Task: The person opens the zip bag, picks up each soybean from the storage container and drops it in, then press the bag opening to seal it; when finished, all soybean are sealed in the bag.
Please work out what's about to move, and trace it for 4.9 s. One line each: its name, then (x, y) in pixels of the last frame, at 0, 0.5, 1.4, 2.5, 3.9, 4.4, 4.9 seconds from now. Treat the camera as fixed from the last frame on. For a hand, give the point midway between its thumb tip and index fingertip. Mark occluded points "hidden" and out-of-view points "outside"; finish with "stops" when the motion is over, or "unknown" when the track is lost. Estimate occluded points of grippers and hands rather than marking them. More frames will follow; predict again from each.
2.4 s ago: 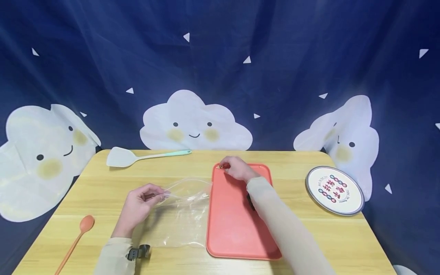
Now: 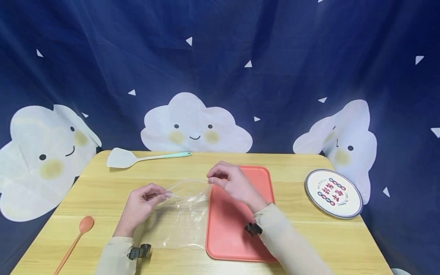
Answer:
small yellow soybean: (208, 180) (191, 186) hidden hidden hidden hidden hidden
small yellow soybean: (225, 173) (225, 173) (225, 173) (226, 172) (223, 171) (202, 182) (188, 190)
right hand: (206, 180) (190, 186) (225, 166) (224, 174) (220, 172) (200, 183) (186, 191)

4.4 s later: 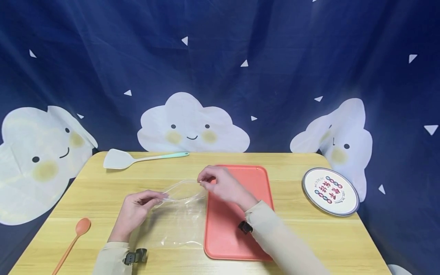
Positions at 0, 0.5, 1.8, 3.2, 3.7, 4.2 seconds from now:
small yellow soybean: (199, 182) (186, 190) hidden hidden hidden hidden
small yellow soybean: (217, 169) (217, 169) (218, 170) (221, 170) (224, 168) (206, 181)
right hand: (198, 183) (184, 191) (215, 170) (221, 170) (222, 169) (205, 182)

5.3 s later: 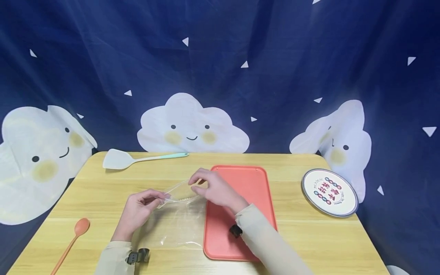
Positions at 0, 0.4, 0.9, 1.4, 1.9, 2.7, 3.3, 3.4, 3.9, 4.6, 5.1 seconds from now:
small yellow soybean: (215, 169) (215, 169) (215, 169) (215, 170) (217, 172) (217, 174) (198, 183) (195, 185) (185, 192) hidden hidden
right hand: (189, 187) (212, 169) (213, 173) (212, 174) (215, 174) (214, 176) (197, 186) (194, 187) (183, 193) (203, 179) (249, 168)

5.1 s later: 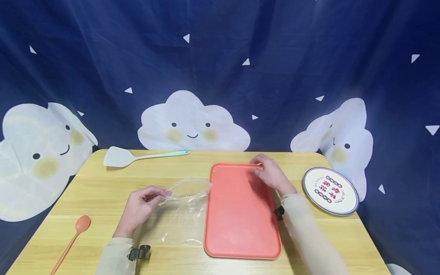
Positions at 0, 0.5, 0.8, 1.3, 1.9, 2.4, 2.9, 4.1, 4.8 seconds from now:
small yellow soybean: (257, 168) (257, 168) (257, 169) (257, 168) (256, 167) (255, 168) (252, 170) (197, 183) hidden
right hand: (250, 167) (256, 170) (257, 170) (257, 171) (257, 172) (254, 169) (251, 171) (196, 185) (189, 184)

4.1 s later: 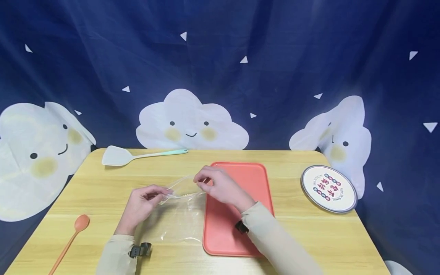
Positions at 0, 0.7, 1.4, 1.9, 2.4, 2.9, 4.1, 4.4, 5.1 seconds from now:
small yellow soybean: hidden hidden hidden (213, 169) (213, 170) (219, 176) (188, 186) (184, 188) hidden
right hand: (194, 184) (187, 182) (212, 169) (211, 172) (212, 174) (219, 176) (186, 188) (182, 190) (191, 178)

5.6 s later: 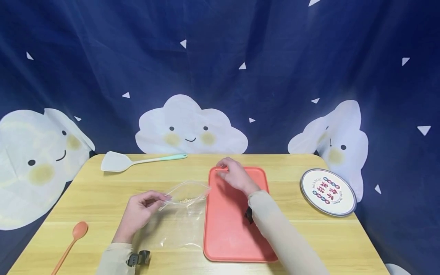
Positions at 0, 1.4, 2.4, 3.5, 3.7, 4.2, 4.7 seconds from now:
small yellow soybean: hidden (217, 172) (216, 173) (199, 184) (192, 187) (184, 193) hidden
right hand: (216, 170) (215, 176) (214, 176) (198, 185) (191, 190) (182, 194) (187, 187)

